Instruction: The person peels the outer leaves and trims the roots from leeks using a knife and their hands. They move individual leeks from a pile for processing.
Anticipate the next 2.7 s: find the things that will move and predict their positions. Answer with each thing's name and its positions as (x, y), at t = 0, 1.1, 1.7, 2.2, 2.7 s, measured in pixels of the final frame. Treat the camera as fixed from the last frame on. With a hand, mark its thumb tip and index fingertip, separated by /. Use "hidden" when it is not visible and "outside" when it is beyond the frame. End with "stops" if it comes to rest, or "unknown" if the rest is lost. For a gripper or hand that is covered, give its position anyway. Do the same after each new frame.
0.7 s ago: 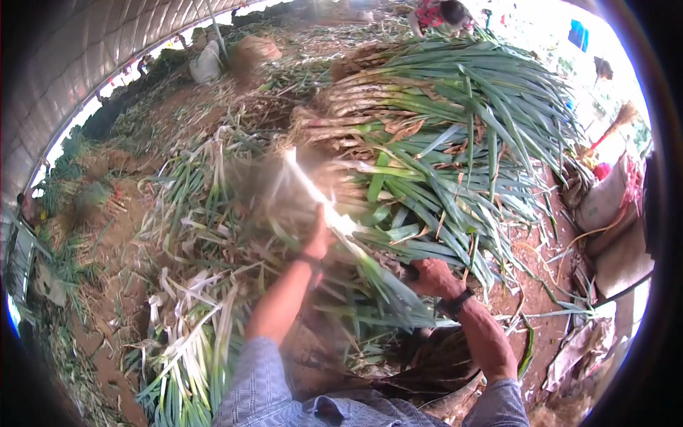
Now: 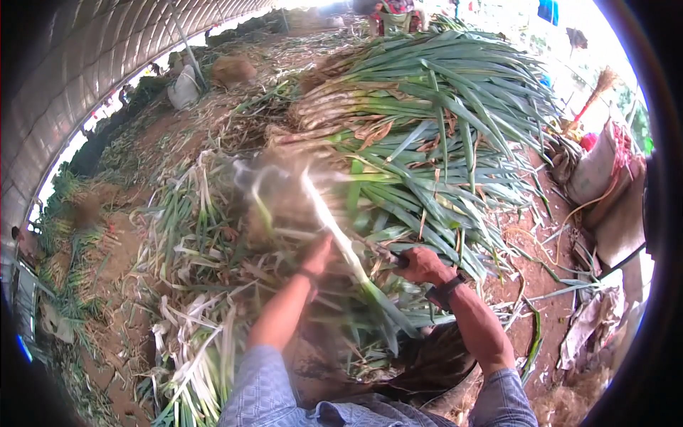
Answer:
leek with white stalk and green leaves: (350, 256) (325, 254) (350, 261) (335, 241) (351, 246)
dark-handled knife: (388, 256) (396, 280) (379, 240) (377, 257) (370, 242)
left hand: (330, 232)/(335, 233) (319, 216)/(322, 222) (322, 214)/(352, 225) (293, 211)/(317, 209) (322, 215)/(335, 216)
right hand: (395, 272)/(403, 266) (406, 287)/(412, 279) (386, 254)/(396, 249) (390, 269)/(388, 257) (378, 253)/(387, 247)

